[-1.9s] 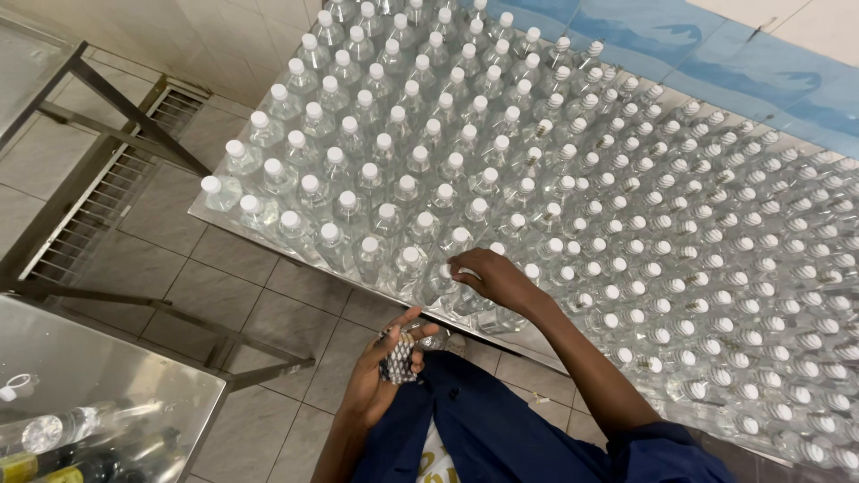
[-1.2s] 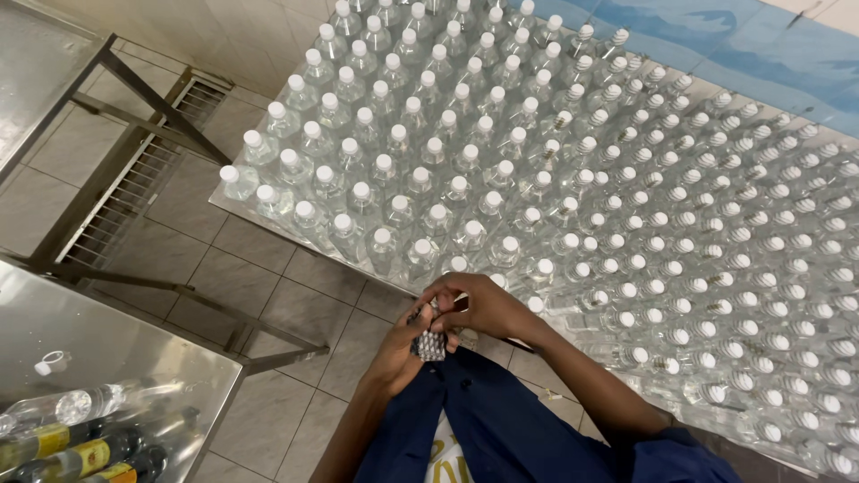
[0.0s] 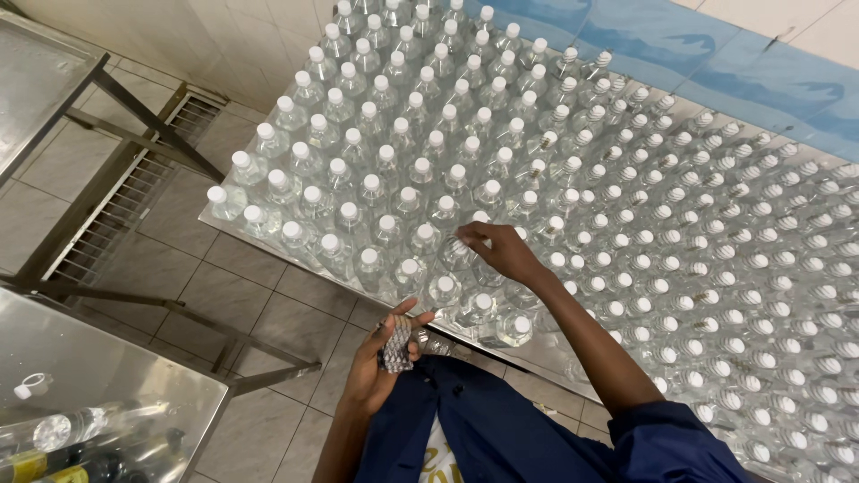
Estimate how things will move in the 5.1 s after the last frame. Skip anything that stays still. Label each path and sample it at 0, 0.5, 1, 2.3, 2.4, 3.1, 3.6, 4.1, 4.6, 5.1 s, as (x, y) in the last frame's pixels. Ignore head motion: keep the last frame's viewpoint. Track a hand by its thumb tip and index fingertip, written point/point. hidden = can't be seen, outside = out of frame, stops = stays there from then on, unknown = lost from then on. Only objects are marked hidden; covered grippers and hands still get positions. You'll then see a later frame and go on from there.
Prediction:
bundle of patterned plastic cap seals: (397, 345) (405, 339) (413, 337) (438, 328) (438, 324) (426, 324) (427, 323) (441, 328) (435, 327) (421, 333)
clear plastic cap seal: hidden hidden hidden (464, 273) (480, 235) (484, 214) stops
left hand: (392, 319)/(415, 301) (401, 313)/(423, 296) (409, 309)/(432, 293) (438, 300)/(458, 285) (436, 299)/(456, 285) (424, 300)/(444, 285) (425, 300)/(445, 284) (439, 297)/(457, 282) (437, 299)/(456, 279) (419, 304)/(436, 285)
right hand: (464, 241)/(456, 233) (465, 255)/(463, 239) (460, 260)/(449, 244) (472, 274)/(464, 255) (485, 239)/(480, 222) (489, 218)/(479, 208) (486, 230)/(474, 208) (448, 308)/(439, 284) (499, 190)/(494, 177) (492, 172)/(484, 164)

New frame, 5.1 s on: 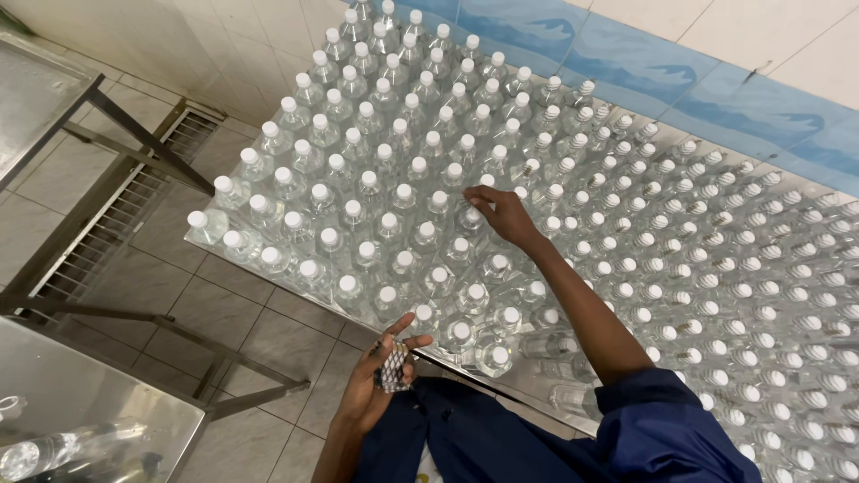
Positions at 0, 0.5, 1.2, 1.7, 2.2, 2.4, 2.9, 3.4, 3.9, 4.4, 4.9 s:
bundle of patterned plastic cap seals: (393, 366) (399, 367) (399, 360) (414, 360) (418, 358) (418, 352) (420, 349) (413, 353) (393, 362) (394, 364) (406, 359)
clear plastic cap seal: hidden hidden hidden hidden hidden hidden (431, 314) (443, 276) (483, 175) (487, 181) hidden
left hand: (390, 338)/(412, 316) (397, 339)/(418, 319) (393, 331)/(413, 303) (415, 328)/(431, 323) (421, 328)/(439, 328) (419, 322)/(437, 322) (420, 315)/(437, 321) (410, 321)/(433, 302) (387, 333)/(410, 313) (387, 334)/(411, 314) (402, 319)/(413, 317)
right hand: (471, 201)/(464, 192) (476, 221)/(474, 211) (433, 274)/(426, 269) (421, 339)/(411, 312) (430, 326)/(419, 306) (433, 319)/(417, 304) (429, 321)/(414, 294) (447, 273)/(439, 264) (482, 169)/(473, 163) (486, 187)/(489, 177) (409, 341)/(392, 311)

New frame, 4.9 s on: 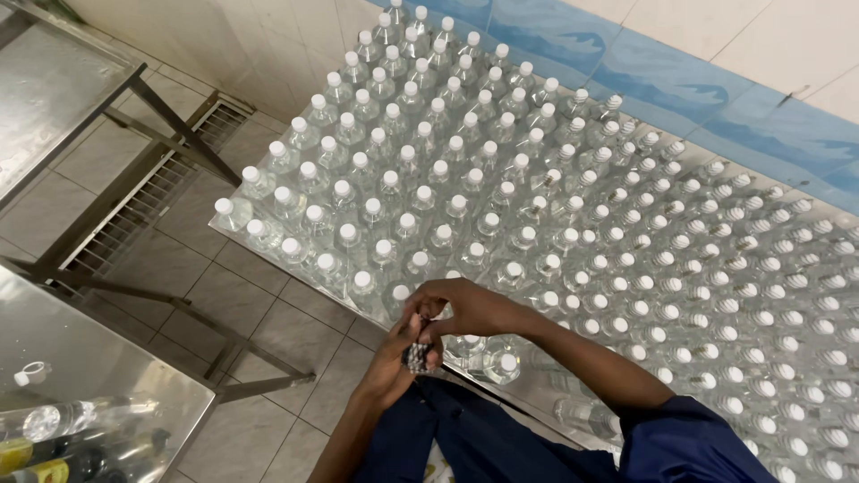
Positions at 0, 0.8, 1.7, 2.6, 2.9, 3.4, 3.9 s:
bundle of patterned plastic cap seals: (417, 356) (429, 353) (401, 343) (399, 345) (397, 349) stops
clear plastic cap seal: hidden (442, 321) (521, 148) (535, 139) (529, 139) (518, 151) (519, 158)
left hand: (417, 316)/(427, 315) (434, 322)/(456, 316) (398, 313)/(417, 296) (396, 315)/(415, 300) (393, 320)/(412, 305) stops
right hand: (422, 338)/(407, 308) (443, 322)/(431, 301) (520, 142)/(515, 135) (536, 142)/(533, 128) (534, 144)/(527, 126) (536, 148)/(508, 143) (521, 163)/(510, 154)

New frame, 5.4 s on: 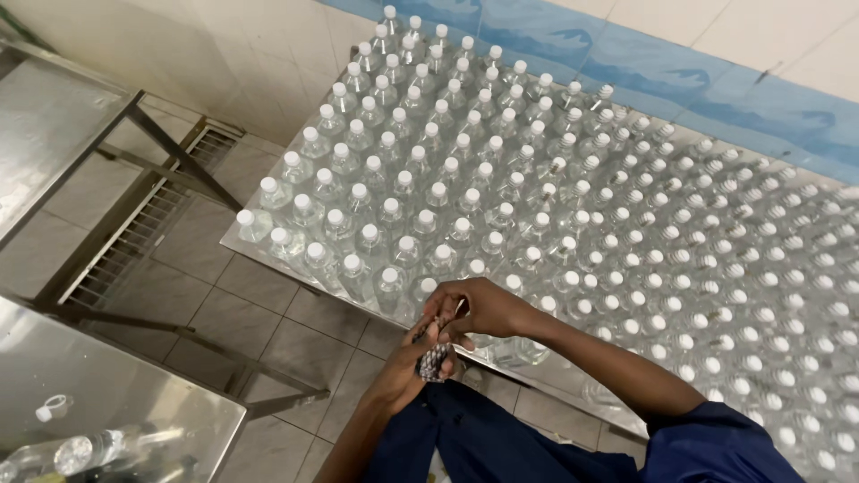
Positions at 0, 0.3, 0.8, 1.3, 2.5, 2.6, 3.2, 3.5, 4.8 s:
bundle of patterned plastic cap seals: (434, 361) (415, 367) (388, 299) (346, 238) (376, 185) (389, 178) (394, 203) (394, 221) hidden
clear plastic cap seal: hidden (430, 333) (498, 163) (544, 109) hidden hidden hidden hidden hidden
clear plastic cap seal: hidden hidden hidden hidden hidden hidden (419, 178) (434, 160) (547, 86)
left hand: (436, 330)/(449, 318) (422, 335)/(446, 323) (389, 270)/(415, 257) (346, 211)/(373, 207) (372, 152)/(394, 153) (392, 147)/(419, 154) (407, 171)/(439, 177) (407, 191)/(434, 196) unknown
right hand: (441, 336)/(426, 313) (427, 337)/(418, 315) (500, 170)/(496, 171) (546, 109)/(541, 101) (431, 144)/(421, 131) (399, 172)/(391, 149) (415, 180)/(415, 157) (438, 161)/(436, 144) (547, 91)/(547, 78)

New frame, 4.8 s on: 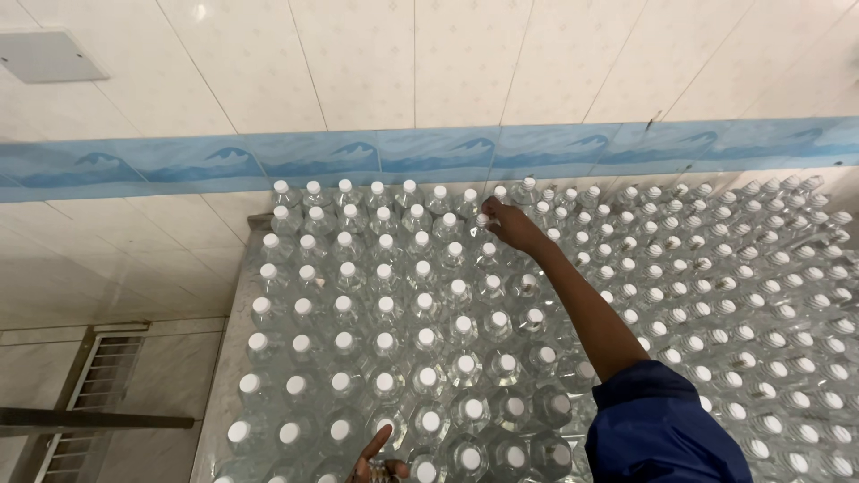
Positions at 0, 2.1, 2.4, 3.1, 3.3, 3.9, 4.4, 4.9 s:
bundle of patterned plastic cap seals: hidden outside outside outside outside (373, 479) (366, 481) outside
clear plastic cap seal: hidden hidden hidden outside (429, 441) (467, 186) (464, 195) (464, 195)
right hand: (486, 224)/(480, 210) outside outside outside/(407, 467) (427, 428)/(422, 415) (471, 174)/(464, 178) (465, 194)/(462, 192) (469, 206)/(454, 181)

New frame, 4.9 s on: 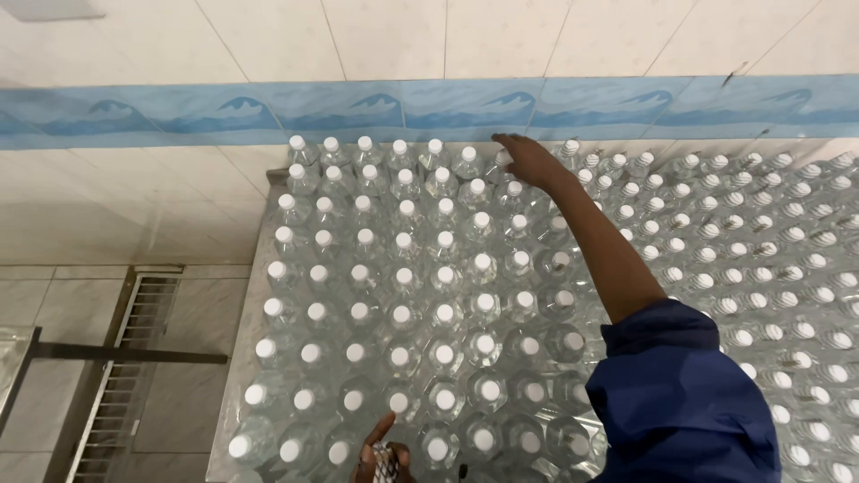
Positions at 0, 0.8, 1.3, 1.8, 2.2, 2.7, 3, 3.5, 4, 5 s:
bundle of patterned plastic cap seals: (384, 464) outside outside outside outside outside outside outside outside outside
clear plastic cap seal: (503, 157) (549, 261) stops
left hand: (367, 444)/(391, 415) outside outside outside outside outside outside outside outside outside
right hand: (507, 168)/(492, 140) outside outside outside outside/(468, 476) outside outside outside outside outside

